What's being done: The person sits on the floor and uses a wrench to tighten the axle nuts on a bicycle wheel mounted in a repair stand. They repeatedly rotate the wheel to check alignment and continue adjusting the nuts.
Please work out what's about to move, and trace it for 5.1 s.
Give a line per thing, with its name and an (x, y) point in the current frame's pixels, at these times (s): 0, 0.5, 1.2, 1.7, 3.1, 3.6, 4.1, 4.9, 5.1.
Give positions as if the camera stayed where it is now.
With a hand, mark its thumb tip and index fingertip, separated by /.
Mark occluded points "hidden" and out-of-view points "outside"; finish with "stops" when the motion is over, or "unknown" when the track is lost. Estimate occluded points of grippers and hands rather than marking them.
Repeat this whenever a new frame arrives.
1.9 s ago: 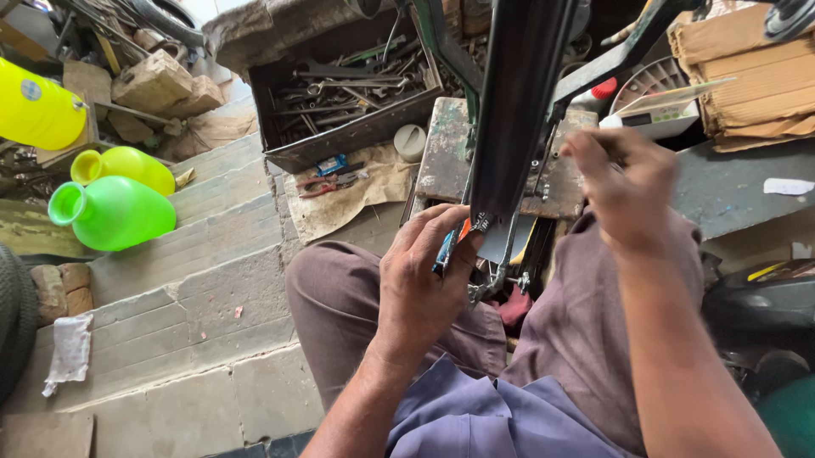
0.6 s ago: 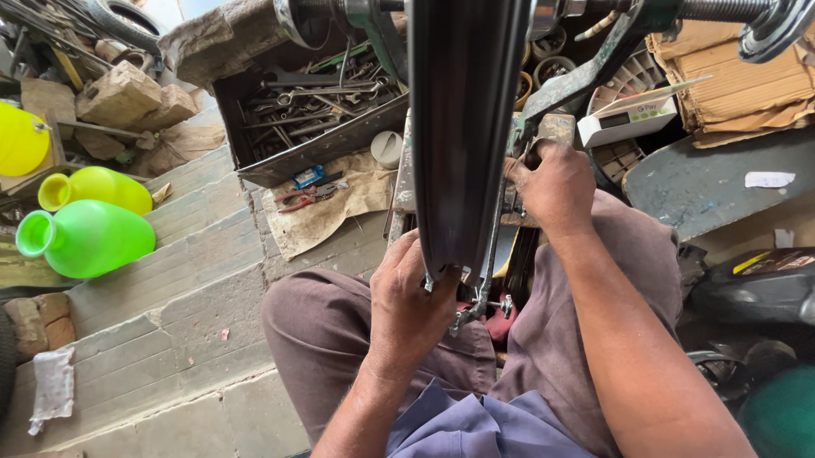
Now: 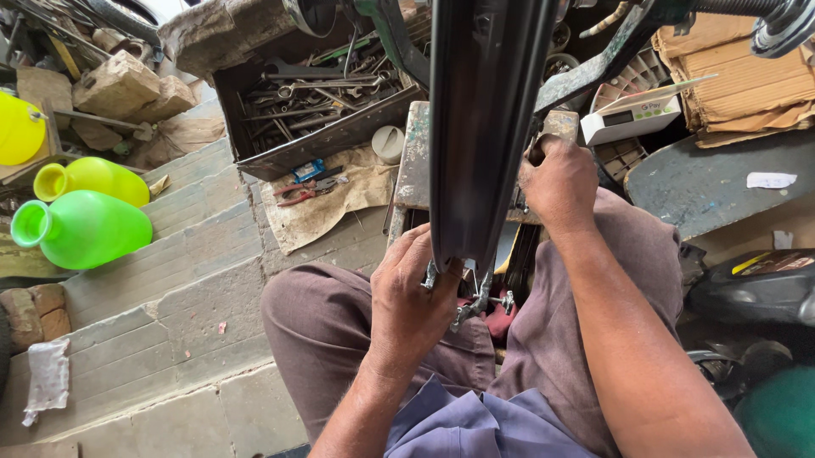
black spoked bicycle wheel: (490, 70) (494, 69) (496, 73) (498, 75) outside stops
left hand: (459, 254)/(453, 224) (458, 256)/(452, 223) (460, 256)/(450, 220) (459, 257)/(451, 220) (441, 305)/(438, 281) (386, 312)/(402, 316) (107, 407)/(70, 371) (17, 433)/outside (31, 422)/outside
right hand: (510, 149)/(530, 159) (512, 154)/(532, 156) (517, 158)/(533, 157) (519, 159)/(533, 154) (580, 182)/(568, 196) (410, 364)/(377, 298) (81, 352)/(91, 229) outside outside/(108, 384)

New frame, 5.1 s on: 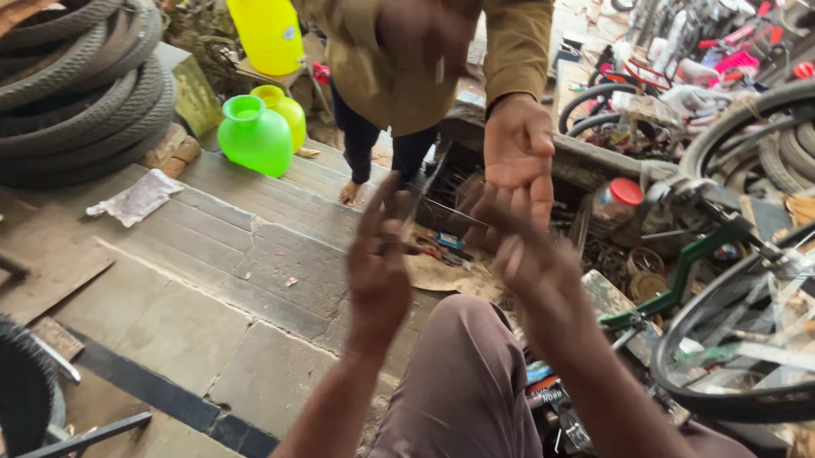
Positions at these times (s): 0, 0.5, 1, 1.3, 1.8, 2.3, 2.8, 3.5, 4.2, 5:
round metal spoke wrench: hidden (359, 226) (413, 277) (443, 306) (492, 351) hidden hidden hidden hidden hidden
left hand: (395, 225)/(392, 177) (372, 205)/(370, 160) (409, 196)/(407, 150) (415, 229)/(422, 187) (491, 292)/(530, 309) (538, 297)/(575, 323) (553, 322)/(549, 315) (556, 336)/(547, 320) (547, 328)/(537, 322) (545, 326)/(536, 320)
right hand: (503, 297)/(471, 250) (484, 314)/(466, 277) (436, 142)/(444, 109) (706, 208)/(626, 142) (497, 372)/(507, 333) outside/(547, 444) (638, 451)/(649, 438) (583, 424)/(595, 418) (622, 386)/(638, 385) (667, 356)/(689, 356)

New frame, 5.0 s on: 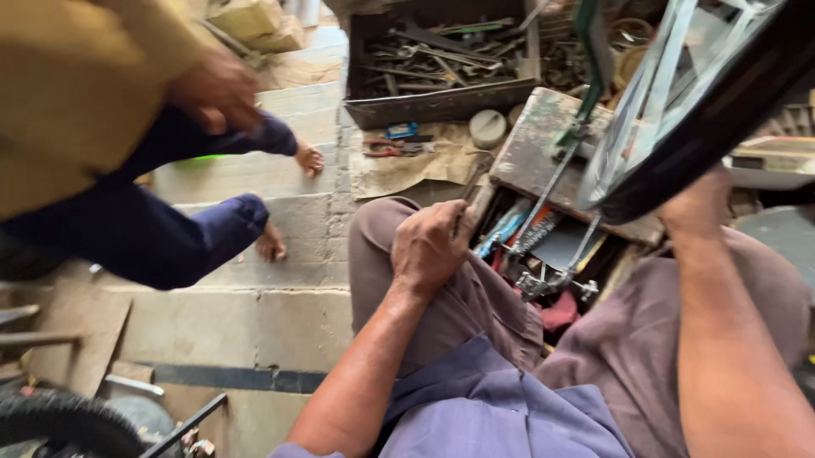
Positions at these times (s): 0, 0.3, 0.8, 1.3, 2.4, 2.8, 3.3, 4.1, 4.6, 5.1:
black spoked bicycle wheel: (700, 83) (700, 83) (700, 83) (700, 83) (663, 33) (669, 59) (669, 59) (669, 59) (680, 69) (680, 71)
right hand: (636, 162)/(662, 149) (656, 172)/(665, 172) (639, 164)/(655, 165) (623, 150)/(649, 163) (616, 151)/(650, 154) (621, 155)/(647, 158) (619, 149)/(645, 156) (621, 147)/(642, 162) (622, 147)/(642, 158) (622, 149)/(644, 151)

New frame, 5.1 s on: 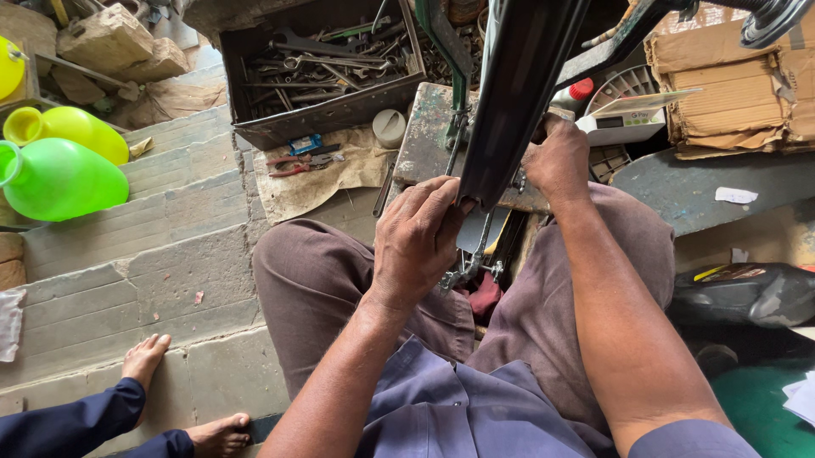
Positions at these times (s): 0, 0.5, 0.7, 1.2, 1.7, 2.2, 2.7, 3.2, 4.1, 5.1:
black spoked bicycle wheel: (530, 57) (530, 60) (529, 61) (526, 63) (523, 66) (518, 67) (512, 67) (491, 65) (414, 48) (441, 53)
round metal spoke wrench: hidden (438, 230) (437, 231) (438, 231) (438, 231) (438, 232) (435, 228) (431, 222) (522, 141) (477, 150)
left hand: (465, 204)/(462, 180) (469, 205)/(461, 179) (471, 206)/(460, 180) (470, 205)/(462, 182) (471, 206)/(461, 181) (472, 206)/(462, 182) (464, 207)/(461, 181) (477, 177)/(462, 156) (477, 111)/(479, 84) (468, 116)/(475, 103)
right hand: (506, 133)/(526, 131) (507, 131)/(525, 135) (505, 131)/(525, 135) (504, 129)/(525, 139) (504, 133)/(527, 140) (502, 131)/(526, 142) (502, 132)/(524, 139) (496, 135)/(524, 134) (522, 154)/(511, 111) (472, 144)/(465, 124)

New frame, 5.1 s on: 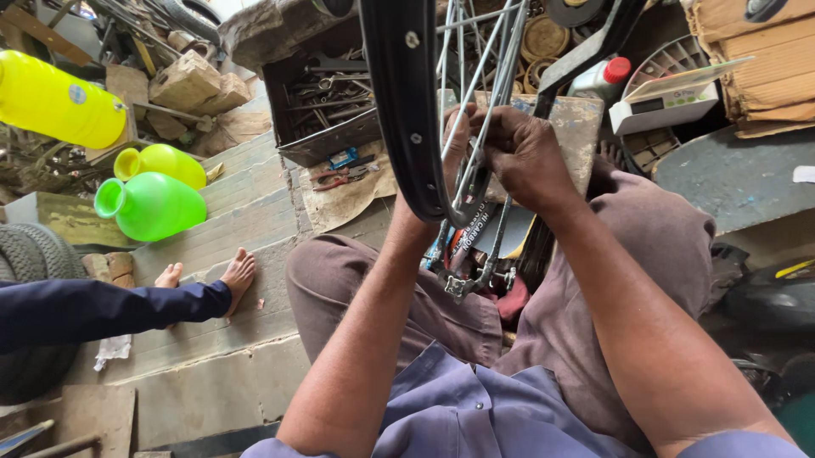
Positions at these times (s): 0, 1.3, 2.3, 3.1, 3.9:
black spoked bicycle wheel: (439, 64) (465, 58) (428, 64) (425, 72) (428, 59)
round metal spoke wrench: (481, 153) (486, 153) (475, 165) (473, 168) (477, 162)
left hand: (458, 124)/(471, 109) (455, 159)/(465, 143) (466, 139)/(464, 125) (483, 147)/(466, 129) (458, 133)/(458, 116)
right hand: (476, 148)/(467, 129) (484, 137)/(479, 117) (477, 156)/(472, 135) (486, 161)/(478, 131) (482, 140)/(475, 127)

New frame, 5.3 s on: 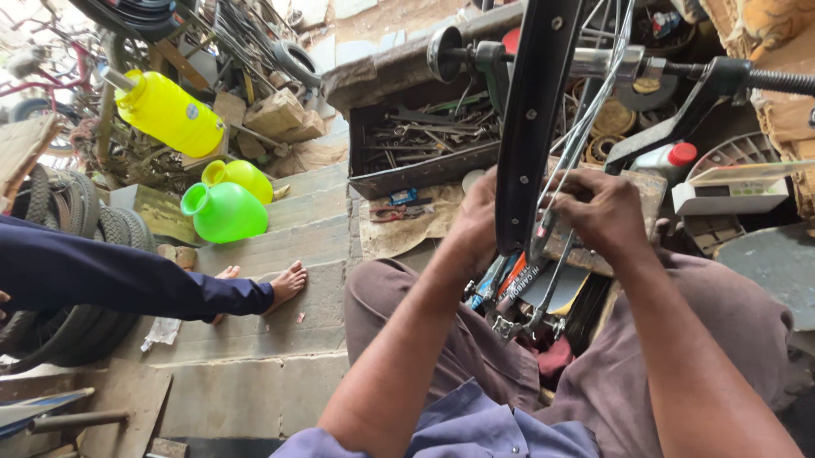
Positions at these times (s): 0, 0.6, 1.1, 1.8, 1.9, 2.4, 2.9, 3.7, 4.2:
black spoked bicycle wheel: (560, 89) (537, 94) (583, 92) (598, 93) (596, 95) (595, 84) (595, 78) (617, 30) (617, 30)
round metal spoke wrench: (550, 216) (558, 204) hidden hidden hidden hidden hidden (637, 180) hidden
left hand: (534, 186)/(539, 173) (537, 195)/(531, 154) (539, 225)/(537, 198) (555, 201)/(560, 180) (561, 212)/(559, 183) (548, 225)/(542, 198) (508, 222)/(503, 203) (417, 255)/(404, 244) (459, 239)/(436, 224)
right hand: (556, 194)/(557, 173) (569, 211)/(566, 188) (557, 216)/(558, 201) (564, 216)/(559, 200) (565, 220)/(558, 201) (571, 226)/(562, 204) (556, 218)/(555, 196) (661, 160)/(666, 174) unknown

